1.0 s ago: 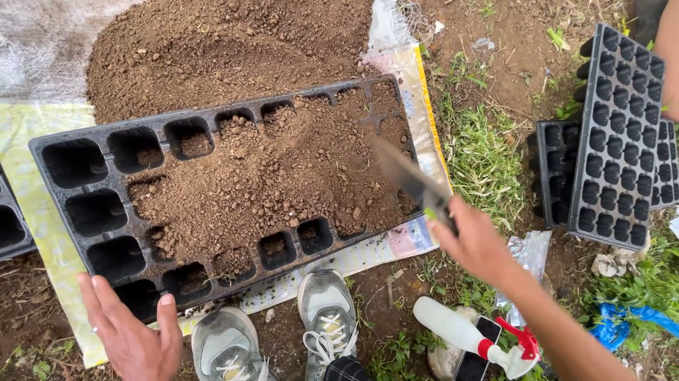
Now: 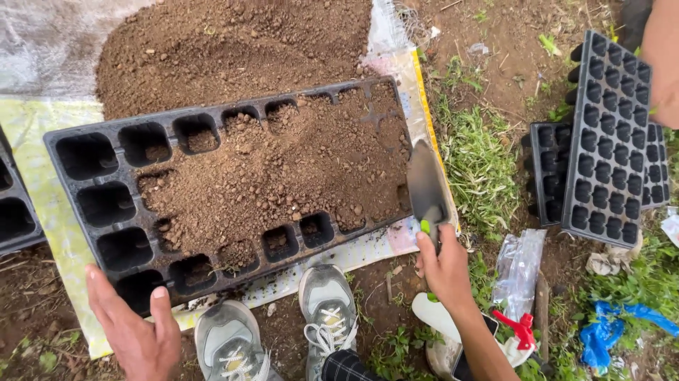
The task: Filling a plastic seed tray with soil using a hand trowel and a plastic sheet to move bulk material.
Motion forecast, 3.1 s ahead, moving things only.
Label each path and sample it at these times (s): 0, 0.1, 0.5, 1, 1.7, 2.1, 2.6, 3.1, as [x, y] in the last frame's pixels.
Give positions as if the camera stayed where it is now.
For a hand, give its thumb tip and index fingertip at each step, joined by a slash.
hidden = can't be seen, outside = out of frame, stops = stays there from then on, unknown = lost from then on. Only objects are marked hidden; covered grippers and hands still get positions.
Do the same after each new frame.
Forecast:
hand trowel with green and black handle: [429, 201] [415, 213] [335, 217] [416, 175] [337, 206] [346, 208] [353, 212] [377, 158]
left hand: [157, 289]/[93, 269] [142, 294]/[89, 276] [133, 296]/[94, 279] [140, 297]/[93, 281] [147, 295]/[95, 280] stops
right hand: [418, 237]/[421, 242] [409, 250]/[409, 253] [346, 261]/[350, 260] [411, 203]/[409, 206] [341, 249]/[346, 249] [357, 248]/[361, 243] [361, 254]/[364, 254] [370, 192]/[371, 190]

